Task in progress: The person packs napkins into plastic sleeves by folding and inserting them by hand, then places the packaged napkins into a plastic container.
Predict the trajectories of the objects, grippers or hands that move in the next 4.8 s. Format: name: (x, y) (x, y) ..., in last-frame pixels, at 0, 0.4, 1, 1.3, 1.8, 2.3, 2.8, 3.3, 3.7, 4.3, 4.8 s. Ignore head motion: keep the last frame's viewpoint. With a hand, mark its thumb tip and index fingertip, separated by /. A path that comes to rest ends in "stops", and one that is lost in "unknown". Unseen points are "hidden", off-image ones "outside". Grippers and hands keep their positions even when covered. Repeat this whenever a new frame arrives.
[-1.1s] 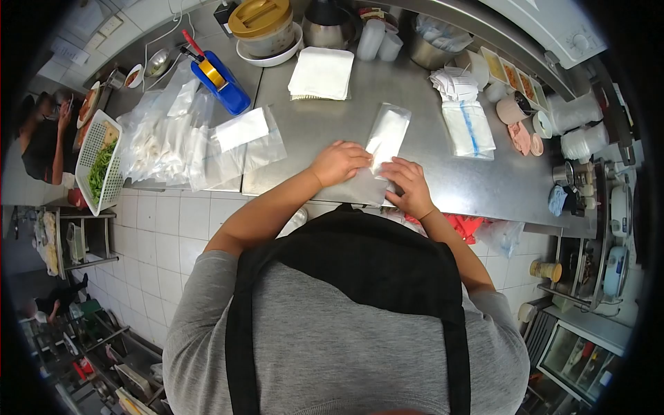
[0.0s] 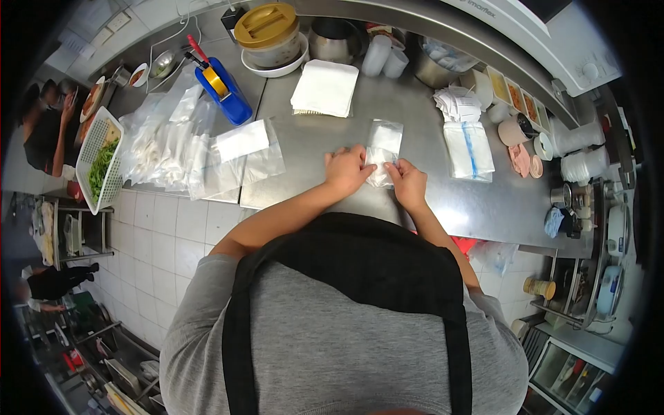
white napkin in clear plastic sleeve: (384, 154) (382, 150) (298, 144) (218, 157) (192, 163) (194, 161) (192, 159) (193, 161) (199, 174) (199, 184) (210, 212)
piece of clear adhesive tape: hidden hidden hidden hidden (223, 97) (232, 103) (258, 106) (211, 150) hidden hidden hidden
left hand: (372, 169)/(364, 160) (370, 165)/(362, 153) (298, 147)/(291, 135) (216, 159)/(211, 153) (190, 165)/(184, 161) (192, 163)/(187, 159) (191, 159)/(185, 156) (198, 159)/(191, 156) (201, 178)/(193, 168) (201, 189)/(191, 182) (216, 230)/(203, 221)
right hand: (386, 166)/(395, 175) (386, 155)/(396, 154) (311, 134)/(311, 136) (233, 90)/(242, 96) (220, 92)/(224, 98) (234, 111)/(239, 116) (259, 107)/(266, 106) (220, 159)/(228, 141) (219, 153)/(226, 126) (215, 184)/(213, 180) (231, 195)/(206, 191)

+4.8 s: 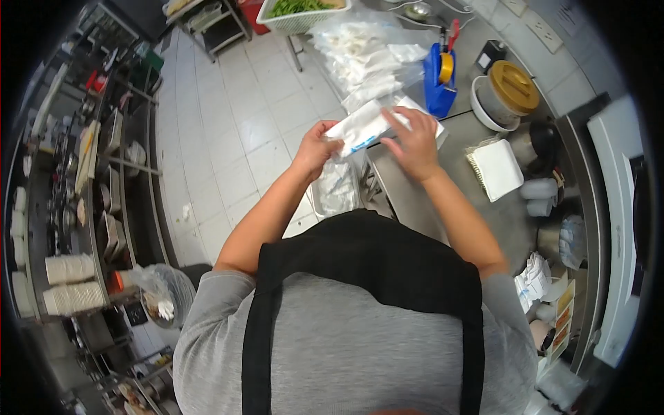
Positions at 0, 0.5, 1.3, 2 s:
white napkin in clear plastic sleeve: (359, 129) (321, 197) hidden hidden
white napkin in clear plastic sleeve: (421, 114) (421, 114) (399, 98) (428, 180)
left hand: (343, 143)/(341, 126) (306, 203)/(307, 197) (350, 112)/(358, 106) (363, 169)/(380, 165)
right hand: (388, 140)/(383, 117) (407, 171)/(410, 154) (399, 148)/(405, 124) (442, 215)/(440, 204)

